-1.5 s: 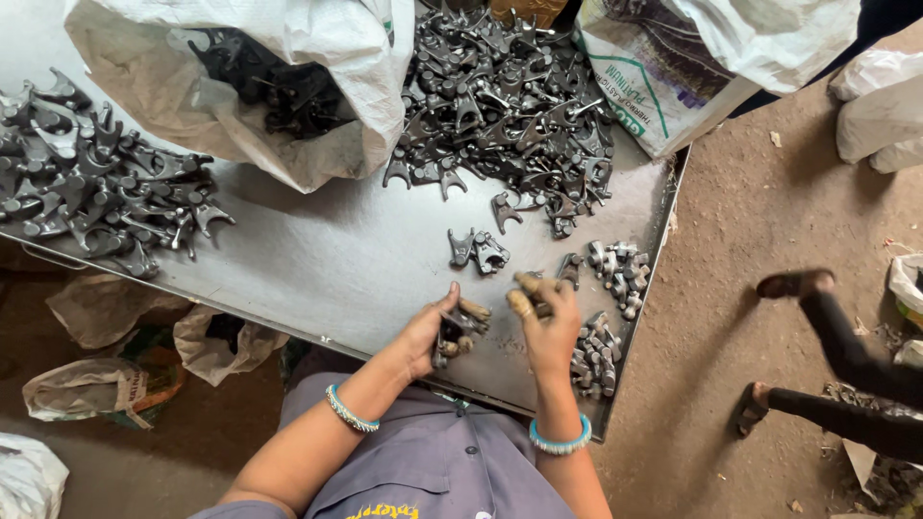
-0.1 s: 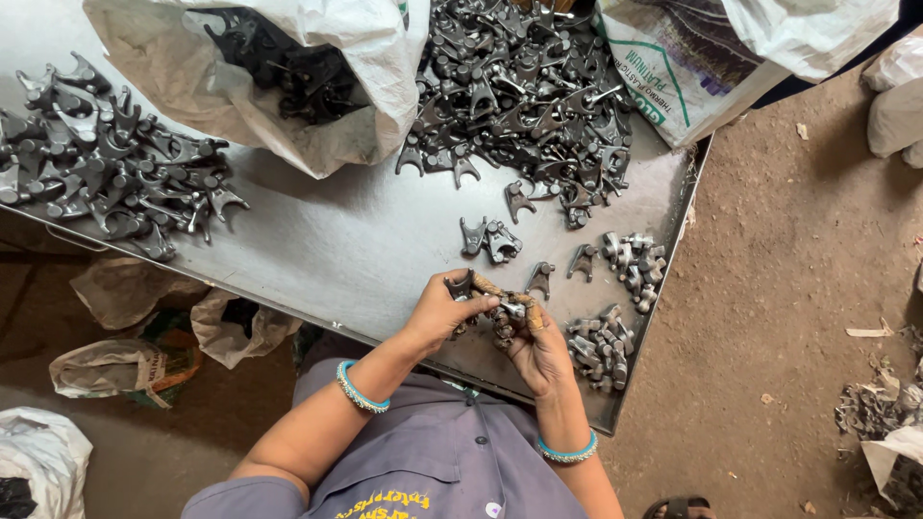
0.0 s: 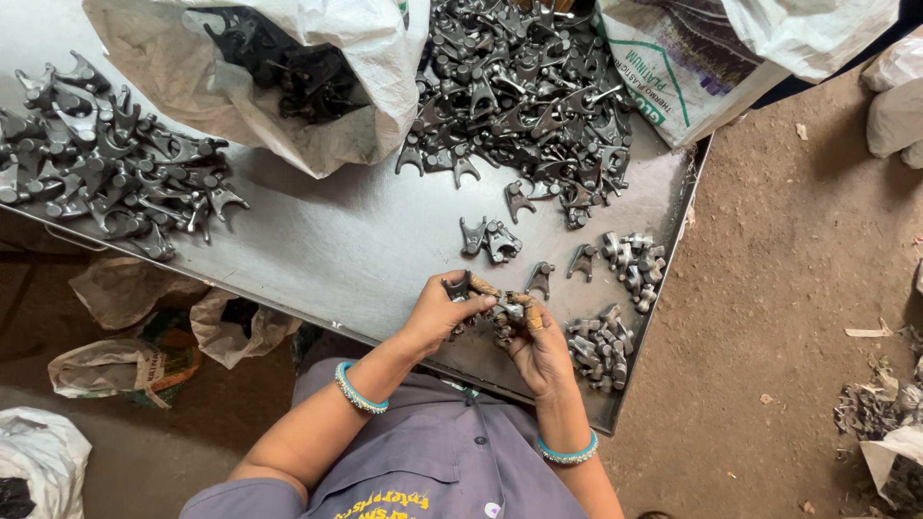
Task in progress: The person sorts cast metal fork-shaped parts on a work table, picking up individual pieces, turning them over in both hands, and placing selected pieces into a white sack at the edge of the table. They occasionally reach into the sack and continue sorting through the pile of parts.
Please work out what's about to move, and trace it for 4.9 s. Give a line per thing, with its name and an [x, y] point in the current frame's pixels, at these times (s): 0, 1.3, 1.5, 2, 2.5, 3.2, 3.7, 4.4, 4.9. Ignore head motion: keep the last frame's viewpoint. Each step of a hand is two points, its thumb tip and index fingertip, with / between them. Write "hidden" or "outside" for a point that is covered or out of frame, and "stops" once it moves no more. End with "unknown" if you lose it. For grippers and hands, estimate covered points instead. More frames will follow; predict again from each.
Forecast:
handful of metal forks: [459, 297] [453, 297] [460, 309] [437, 278] [456, 295] [468, 316] [467, 321] [339, 174] hidden
cast metal fork: [541, 278] [530, 307] [521, 304] hidden hidden hidden hidden hidden hidden
cast metal fork: [503, 244] [503, 244] [503, 244] [490, 235] [525, 276] [518, 307] [518, 302] hidden hidden
cast metal fork: hidden hidden hidden hidden hidden [528, 281] [524, 287] [518, 297] [528, 303]
left hand: [493, 300]/[493, 293] [449, 246]/[473, 269] [470, 262]/[487, 281] [449, 243]/[458, 233] [477, 263]/[484, 260] [499, 292]/[497, 297] [491, 283]/[498, 303] [275, 140]/[308, 125] [323, 79]/[301, 64]
right hand: [533, 302]/[517, 296] [548, 308]/[546, 285] [538, 307]/[537, 283] [481, 252]/[499, 210] [514, 293]/[539, 266] [536, 317]/[546, 292] [547, 310]/[530, 303] [493, 304]/[520, 280] [507, 305]/[523, 285]

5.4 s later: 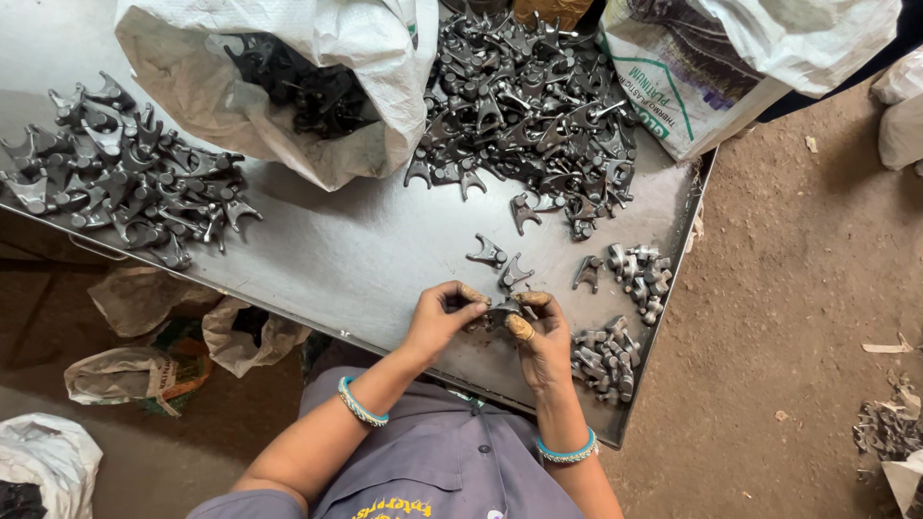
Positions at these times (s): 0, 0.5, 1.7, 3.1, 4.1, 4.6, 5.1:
cast metal fork: [502, 313] [502, 309] [483, 290] [402, 262] hidden hidden hidden
cast metal fork: [489, 254] [489, 254] [493, 287] [399, 264] hidden hidden hidden
cast metal fork: [513, 274] [513, 274] [538, 320] [504, 297] [500, 302] [346, 195] hidden
left hand: [489, 302]/[486, 298] [487, 287]/[484, 293] [498, 294]/[498, 275] [435, 266]/[432, 247] [490, 277]/[497, 298] [328, 164]/[322, 162] [460, 214]/[452, 155]
right hand: [512, 322]/[526, 298] [521, 308]/[512, 304] [555, 310]/[550, 312] [523, 303]/[528, 287] [528, 296]/[514, 295] [499, 244]/[504, 234] [450, 141]/[473, 75]

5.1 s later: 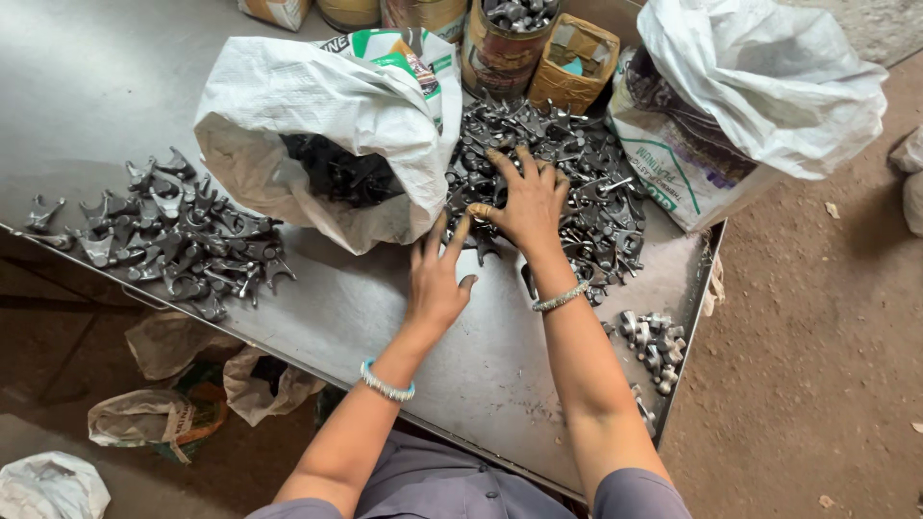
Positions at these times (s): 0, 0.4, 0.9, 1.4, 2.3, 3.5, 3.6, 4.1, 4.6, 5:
batch of metal forks: [498, 216] [494, 249] [506, 356] [517, 341] [514, 311] stops
cast metal fork: hidden hidden hidden hidden [511, 371] [514, 369] [513, 370] [456, 355] [454, 343] hidden
cast metal fork: hidden hidden hidden hidden hidden hidden hidden hidden [547, 369] [530, 380]
left hand: [477, 275]/[471, 222] [472, 278]/[474, 205] [460, 381]/[479, 319] [496, 379]/[473, 295] [502, 374]/[497, 361] [498, 356]/[498, 369] [496, 354]/[497, 369] [448, 310]/[476, 333] [488, 369]/[476, 327] [522, 391]/[517, 368]
right hand: [469, 208]/[493, 152] [484, 249]/[491, 207] [523, 380]/[530, 352] [522, 408]/[508, 387] [534, 391]/[551, 351] [535, 384]/[534, 367] [532, 387]/[532, 368] [513, 341]/[542, 312] [525, 370]/[545, 349] [558, 384]/[546, 376]

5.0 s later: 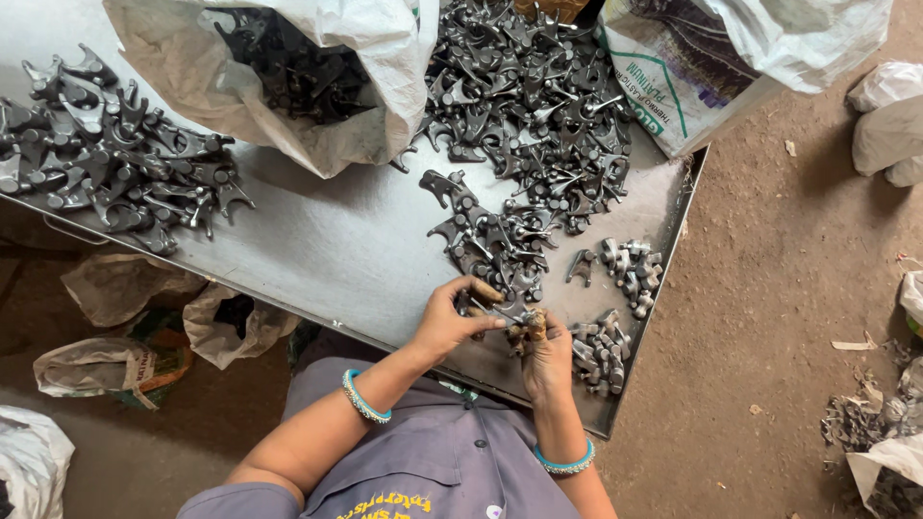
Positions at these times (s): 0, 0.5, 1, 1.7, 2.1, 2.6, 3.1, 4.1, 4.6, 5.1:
cast metal fork: [509, 311] [430, 276] [425, 265] hidden hidden hidden hidden hidden hidden hidden
cast metal fork: hidden [522, 310] [525, 324] [526, 320] [464, 323] hidden hidden hidden hidden hidden
cast metal fork: hidden hidden hidden hidden [536, 293] [518, 310] [510, 324] [303, 66] hidden hidden
cast metal fork: hidden hidden hidden hidden hidden hidden hidden [515, 299] [510, 300] [508, 316]
left hand: [501, 321]/[496, 299] [439, 252]/[438, 256] [412, 234]/[414, 238] [487, 292]/[501, 291] [475, 280]/[496, 306] [498, 312]/[496, 303] [502, 315]/[499, 331] [265, 21]/[284, 4] [429, 217]/[427, 194] [484, 305]/[487, 304]
right hand: [537, 314]/[524, 308] [494, 317]/[523, 290] [504, 322]/[519, 312] [554, 311]/[535, 317] [518, 300]/[546, 283] [546, 321]/[545, 310] [542, 310]/[528, 313] [495, 310]/[513, 297] [494, 313]/[509, 284] [524, 329]/[529, 302]

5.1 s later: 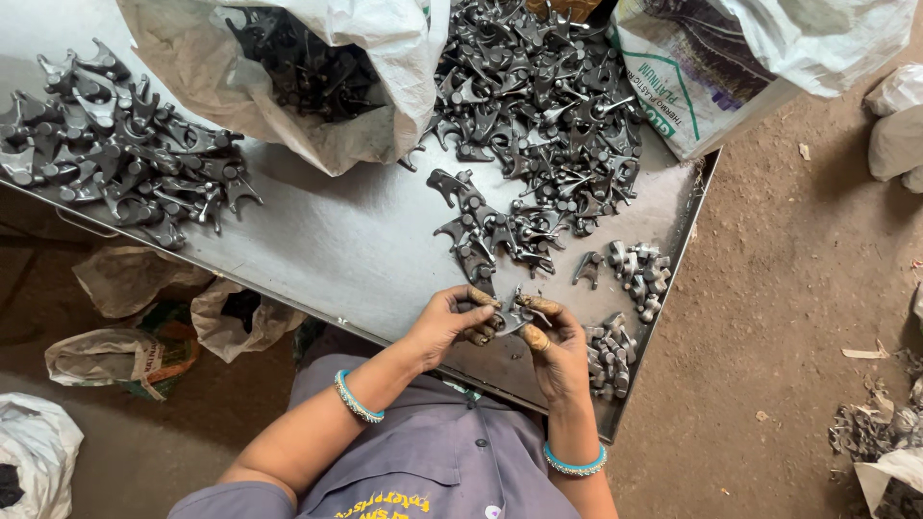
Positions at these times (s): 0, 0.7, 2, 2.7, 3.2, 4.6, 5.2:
cast metal fork: [513, 317] [454, 304] [460, 306] [473, 309] [484, 326] hidden hidden
cast metal fork: hidden [520, 312] [504, 305] [528, 313] [498, 321] hidden hidden
left hand: [489, 305]/[492, 304] [452, 258]/[476, 286] [472, 269]/[485, 286] [496, 309]/[499, 293] [482, 283]/[507, 309] [486, 315]/[491, 282] [487, 309]/[483, 277]
right hand: [529, 331]/[535, 303] [522, 336]/[520, 302] [510, 303]/[528, 289] [551, 333]/[561, 306] [525, 327]/[525, 301] [536, 301]/[536, 291] [530, 309]/[535, 312]

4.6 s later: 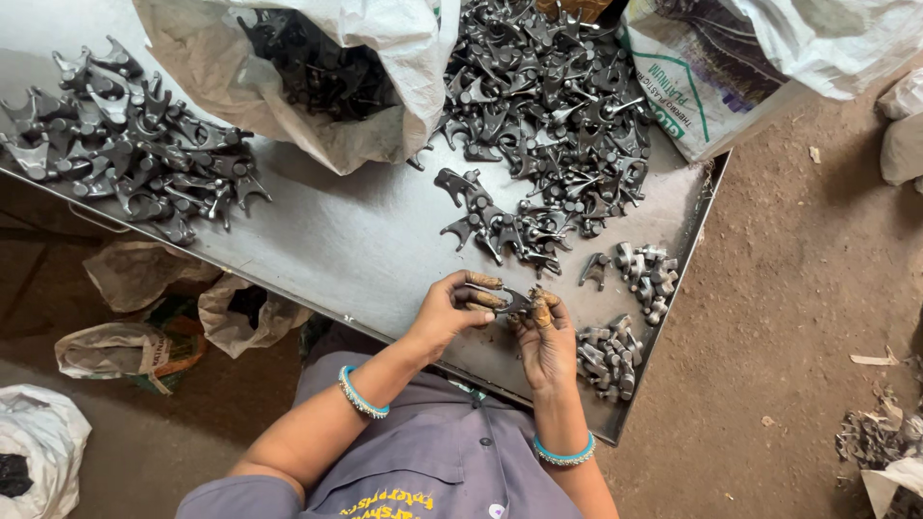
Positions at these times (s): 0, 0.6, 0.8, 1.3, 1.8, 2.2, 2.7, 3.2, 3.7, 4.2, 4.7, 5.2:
cast metal fork: [515, 303] [513, 305] [512, 305] [513, 305] [512, 305] [521, 305] [527, 302] [512, 311] [523, 312] [482, 306] hidden hidden
cast metal fork: hidden hidden hidden hidden hidden hidden hidden [460, 229] [460, 229] [460, 229] [456, 228] [465, 280]
cast metal fork: hidden hidden hidden hidden hidden hidden hidden hidden hidden hidden [509, 224] [543, 302]
left hand: [491, 315]/[496, 282] [492, 309]/[489, 277] [495, 308]/[489, 277] [493, 307]/[487, 275] [486, 299]/[497, 271] [497, 309]/[503, 268] [504, 305]/[501, 279] [507, 295]/[518, 283] [511, 303]/[517, 286] [465, 268]/[493, 281] [472, 243]/[458, 211] [497, 299]/[487, 266]
right hand: [541, 302]/[541, 291] [535, 310]/[541, 313] [530, 313]/[541, 320] [524, 313]/[539, 320] [528, 310]/[545, 317] [540, 309]/[553, 319] [527, 317]/[551, 322] [519, 329]/[546, 310] [536, 311]/[515, 318] [505, 305]/[507, 298] [498, 231]/[517, 210] [541, 313]/[568, 293]

